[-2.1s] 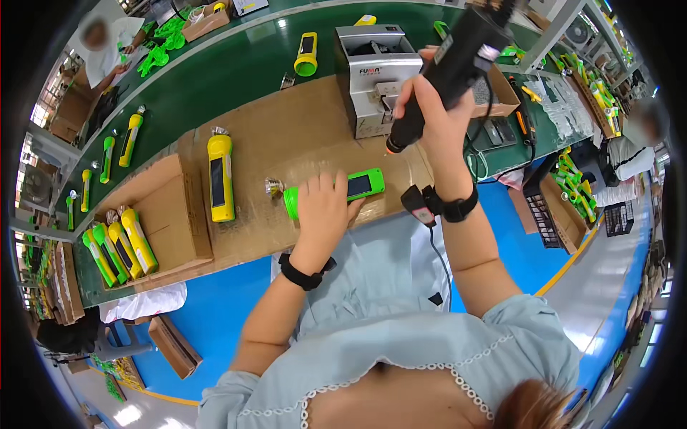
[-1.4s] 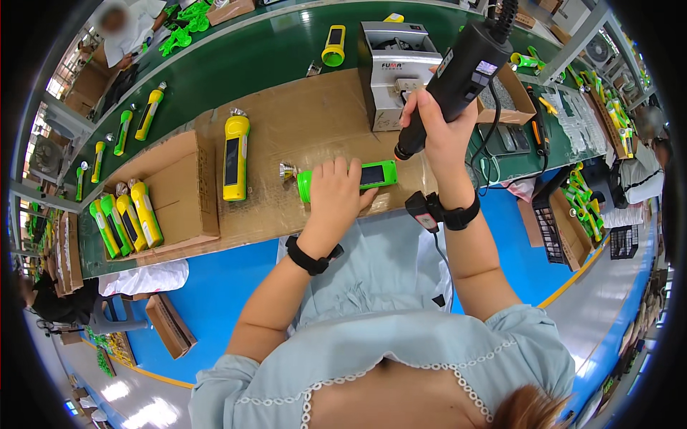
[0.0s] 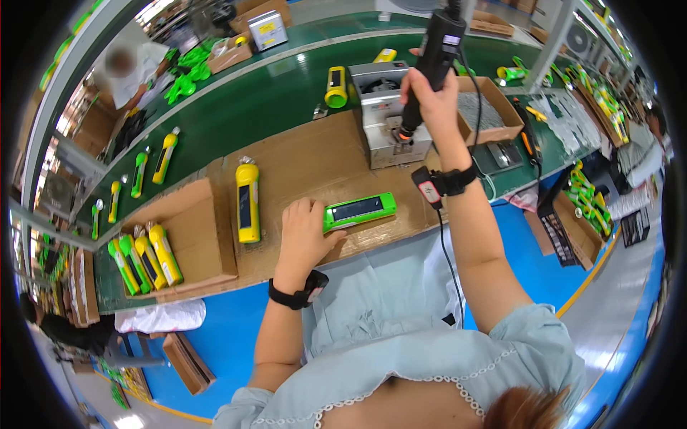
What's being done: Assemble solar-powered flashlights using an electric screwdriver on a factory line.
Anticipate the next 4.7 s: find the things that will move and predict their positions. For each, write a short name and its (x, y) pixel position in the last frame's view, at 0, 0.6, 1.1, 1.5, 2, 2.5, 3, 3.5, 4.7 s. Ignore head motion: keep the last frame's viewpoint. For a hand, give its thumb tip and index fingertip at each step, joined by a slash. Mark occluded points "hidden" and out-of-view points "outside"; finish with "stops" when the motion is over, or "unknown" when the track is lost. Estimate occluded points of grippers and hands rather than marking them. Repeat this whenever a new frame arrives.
black electric screwdriver: (433, 64) (415, 133) (418, 139) (388, 134) (462, 97) (426, 71) (392, 127) (357, 129) (466, 113)
green solar flashlight: (343, 216) (346, 208) (351, 209) (347, 209) (365, 208) (363, 217) (354, 223) (351, 220) (320, 87)
left hand: (343, 229)/(329, 201) (365, 217)/(349, 192) (366, 215)/(352, 191) (360, 217)/(347, 190) (353, 224)/(344, 198) (348, 237)/(343, 209) (349, 238)/(343, 208) (352, 234)/(344, 208) (285, 198)/(260, 194)
right hand: (409, 70)/(417, 63) (371, 160)/(385, 123) (381, 157)/(376, 151) (349, 162)/(369, 131) (423, 97)/(435, 64) (405, 68)/(411, 63) (356, 151)/(357, 123) (330, 156)/(329, 136) (426, 121)/(448, 88)

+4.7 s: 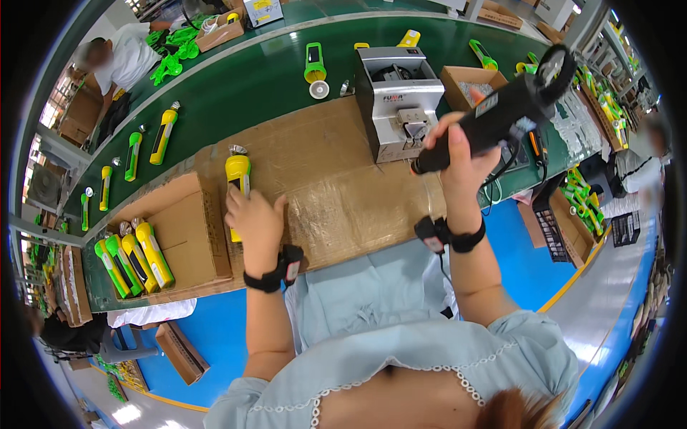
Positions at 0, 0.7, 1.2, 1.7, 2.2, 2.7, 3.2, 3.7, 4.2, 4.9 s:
black electric screwdriver: (488, 120) (478, 113) (481, 172) (475, 164) (479, 165) (468, 150) (463, 145) (464, 157) (461, 147) (426, 136)
yellow solar flashlight: (237, 191) (342, 235) (348, 225) (346, 224) (345, 223) (345, 226) (346, 231) (347, 239) (347, 239) (344, 226)
left hand: (277, 194)/(250, 190) (362, 243)/(357, 215) (390, 226)/(367, 207) (390, 224)/(367, 205) (389, 223)/(369, 203) (386, 227)/(373, 201) (386, 230)/(374, 203) (384, 236)/(379, 210) (384, 237)/(379, 211) (383, 223)/(373, 199)
right hand: (444, 124)/(469, 89) (446, 119)/(449, 86) (442, 184)/(453, 136) (435, 176)/(448, 134) (446, 167)/(463, 129) (444, 161)/(446, 115) (433, 158)/(435, 115) (441, 176)/(431, 126) (434, 161)/(431, 122) (390, 159)/(396, 125)

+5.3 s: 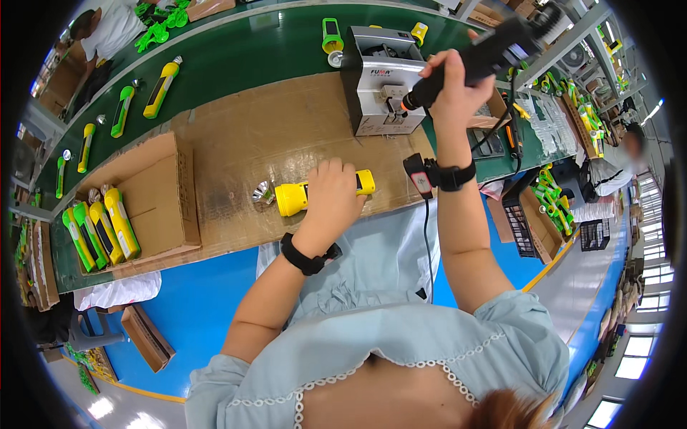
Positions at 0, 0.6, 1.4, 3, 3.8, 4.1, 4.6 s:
black electric screwdriver: (472, 62) (474, 127) (432, 126) (381, 108) (379, 101) (332, 92) (368, 111)
yellow solar flashlight: (326, 191) (324, 193) (321, 195) (312, 204) (307, 200) (316, 193) (358, 191)
left hand: (363, 196)/(357, 173) (374, 193)/(363, 169) (374, 191)/(365, 167) (331, 206)/(318, 180) (331, 205)/(318, 178) (328, 203)/(312, 175) (324, 207)/(310, 179)
right hand: (449, 53)/(468, 37) (447, 125)/(458, 90) (397, 136)/(410, 108) (341, 120)/(355, 80) (334, 119)/(348, 85) (299, 122)/(304, 94) (319, 152)/(330, 101)

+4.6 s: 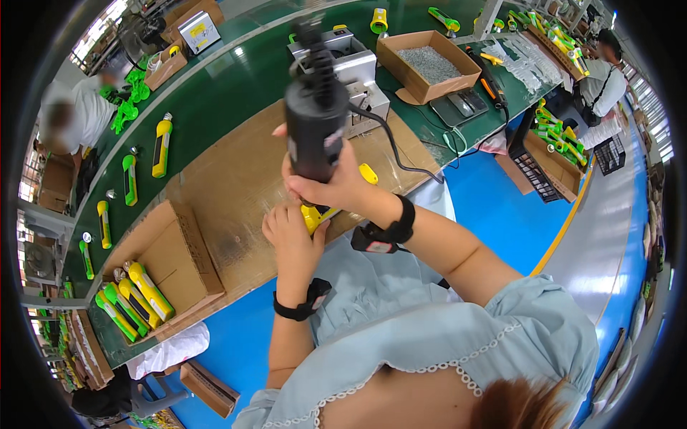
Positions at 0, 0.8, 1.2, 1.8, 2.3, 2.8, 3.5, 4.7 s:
black electric screwdriver: (316, 127) (368, 36) (408, 116) (344, 137) (308, 118) (455, 159) (465, 150) (392, 18)
yellow solar flashlight: (325, 208) (332, 202) (321, 205) (319, 211) (317, 203) (270, 217) (282, 69) (282, 69)
green solar flashlight: (130, 179) (130, 179) (130, 179) (130, 179) (130, 179) (130, 179) (136, 158) (218, 201)
yellow solar flashlight: (161, 148) (161, 148) (161, 148) (161, 148) (161, 148) (161, 148) (161, 148) (252, 190)
left hand: (324, 224)/(301, 203) (316, 229)/(304, 203) (325, 218)/(311, 196) (324, 225)/(311, 198) (321, 214)/(308, 191) (279, 240)/(259, 227) (169, 166)/(149, 169) (259, 222)/(232, 226)
right hand: (285, 183)/(279, 131) (345, 42)/(356, 29) (356, 147)/(361, 91) (310, 179)/(314, 135) (285, 151)/(296, 120) (417, 200)/(410, 130) (424, 168)/(445, 129) (358, 47)/(372, 29)

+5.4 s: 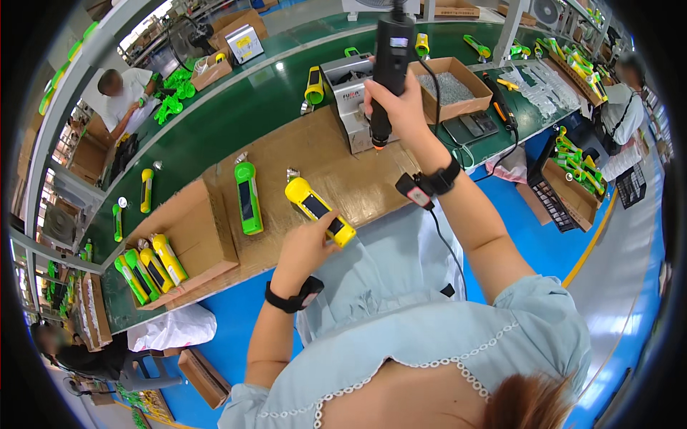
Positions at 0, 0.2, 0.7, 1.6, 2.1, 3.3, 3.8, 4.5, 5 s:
black electric screwdriver: (389, 73) (409, 98) (403, 121) (401, 117) (405, 120) (412, 111) (399, 115) (392, 110) (388, 121)
yellow solar flashlight: (319, 211) (328, 212) (332, 205) stops
left hand: (340, 248)/(334, 211) (361, 217)/(348, 193) (374, 206)/(358, 184) (371, 207)/(356, 192) (370, 205)/(356, 191) (366, 186)/(367, 181) (362, 186)/(363, 181) (363, 187)/(364, 184) (367, 189)/(368, 188)
right hand: (362, 83)/(374, 71) (376, 114)/(380, 82) (372, 141)/(379, 109) (371, 134)/(379, 101) (373, 141)/(380, 106) (380, 132)/(388, 96) (368, 140)/(372, 104) (364, 131)/(366, 103) (363, 142)/(363, 118)

